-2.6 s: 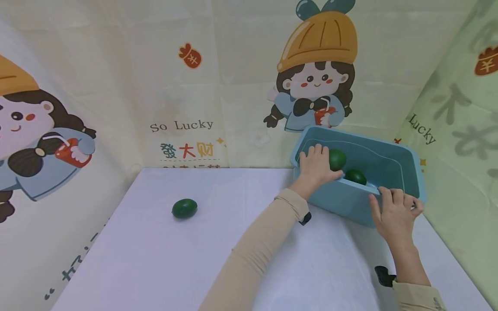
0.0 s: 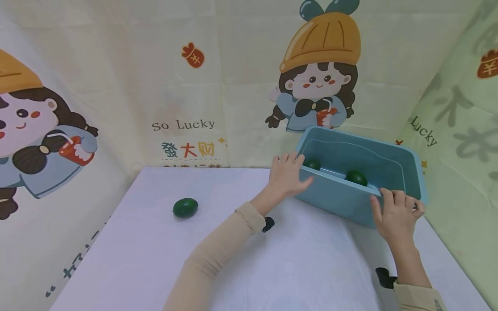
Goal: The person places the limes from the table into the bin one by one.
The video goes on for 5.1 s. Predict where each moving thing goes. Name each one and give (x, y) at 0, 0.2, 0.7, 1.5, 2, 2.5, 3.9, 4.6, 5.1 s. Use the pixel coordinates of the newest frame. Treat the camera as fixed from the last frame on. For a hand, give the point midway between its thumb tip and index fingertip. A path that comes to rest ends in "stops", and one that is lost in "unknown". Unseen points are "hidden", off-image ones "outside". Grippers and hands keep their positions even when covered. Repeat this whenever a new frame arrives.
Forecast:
left hand: (309, 169) (301, 170) (286, 174) (261, 179) (250, 181) (243, 186) (209, 194) (190, 200) (186, 204)

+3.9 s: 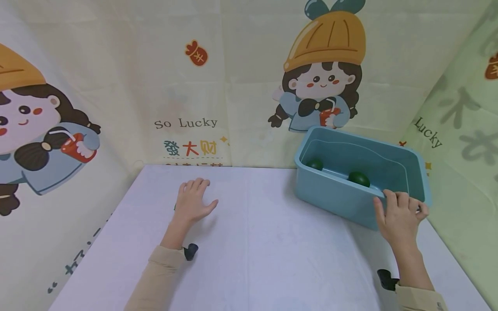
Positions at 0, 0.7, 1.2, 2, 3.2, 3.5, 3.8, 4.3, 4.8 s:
left hand: (211, 194) (192, 200) (187, 203) (180, 208) (180, 209) (181, 209) stops

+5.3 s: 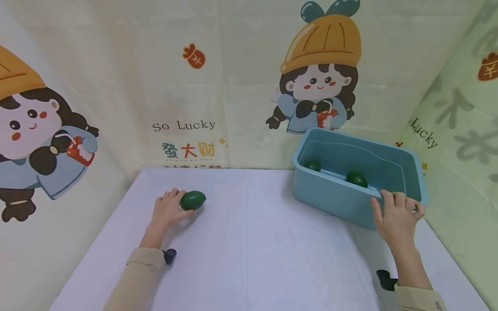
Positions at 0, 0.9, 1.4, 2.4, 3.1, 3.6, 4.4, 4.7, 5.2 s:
green lime: (192, 200) (209, 190) (220, 184) (243, 172) (259, 161) (267, 158) (278, 154) (285, 153) (296, 152)
left hand: (187, 203) (204, 192) (215, 187) (239, 174) (255, 163) (264, 159) (275, 154) (282, 153) (293, 152)

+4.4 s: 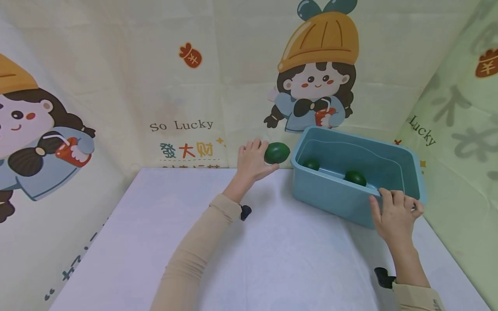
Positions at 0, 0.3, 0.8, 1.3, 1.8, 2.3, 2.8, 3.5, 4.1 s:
green lime: (276, 153) (283, 153) (294, 151) (304, 152) (312, 153) (317, 154) (323, 155) (332, 157) (334, 160)
left hand: (273, 153) (280, 152) (291, 151) (301, 152) (309, 152) (315, 153) (321, 155) (330, 158) (333, 160)

